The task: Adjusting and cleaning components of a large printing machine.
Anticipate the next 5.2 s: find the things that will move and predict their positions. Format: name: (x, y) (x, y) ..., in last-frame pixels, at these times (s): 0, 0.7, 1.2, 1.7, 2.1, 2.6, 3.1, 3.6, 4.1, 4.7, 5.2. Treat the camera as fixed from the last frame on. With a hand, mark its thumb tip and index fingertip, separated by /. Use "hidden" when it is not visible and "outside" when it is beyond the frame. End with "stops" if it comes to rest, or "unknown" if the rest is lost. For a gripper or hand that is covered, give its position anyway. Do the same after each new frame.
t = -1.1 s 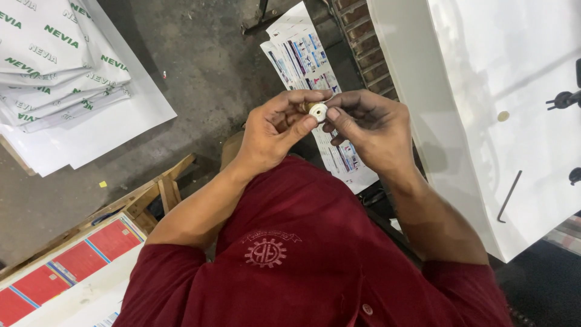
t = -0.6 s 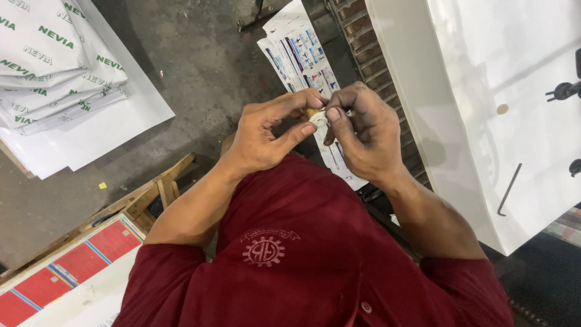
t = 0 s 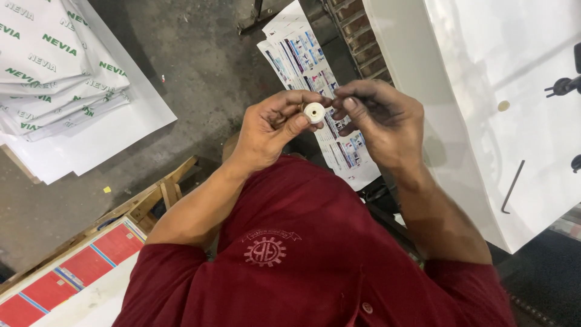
brass fitting with white round cap: (314, 113) (320, 121) (317, 105) (324, 112) (326, 113) (320, 105) (323, 116) (328, 118) (324, 113) (330, 108) (330, 100)
left hand: (304, 117)/(316, 96) (311, 129)/(318, 107) (307, 108)/(319, 93) (315, 113)/(324, 97) (316, 117)/(324, 96) (314, 115)/(309, 83) (318, 128)/(316, 110) (323, 133)/(329, 125) (325, 127)/(310, 116) (330, 125)/(324, 113) (325, 108)/(326, 97)
right hand: (346, 101)/(340, 90) (328, 113)/(330, 112) (343, 113)/(344, 98) (341, 112)/(336, 107) (341, 115)/(336, 108) (345, 118)/(344, 108) (336, 121)/(337, 116) (340, 119)/(336, 119) (342, 123)/(341, 111) (338, 115)/(347, 112) (341, 109)/(348, 102)

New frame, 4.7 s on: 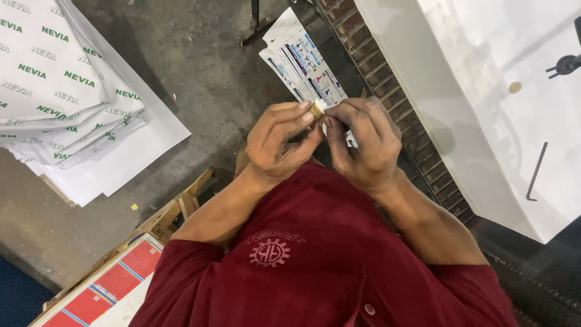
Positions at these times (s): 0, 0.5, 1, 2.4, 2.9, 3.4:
brass fitting with white round cap: (318, 109) (318, 101) (327, 105) (318, 124) (322, 126) (322, 105)
left hand: (322, 125)/(311, 115) (314, 109)/(315, 99) (313, 112)/(322, 103) (306, 127)/(318, 107) (310, 123)/(320, 106) (308, 106)/(319, 90)
right hand: (328, 115)/(334, 110) (330, 108)/(335, 100) (330, 111)/(339, 111) (343, 115)/(337, 107) (332, 121)/(336, 116) (339, 111)/(342, 93)

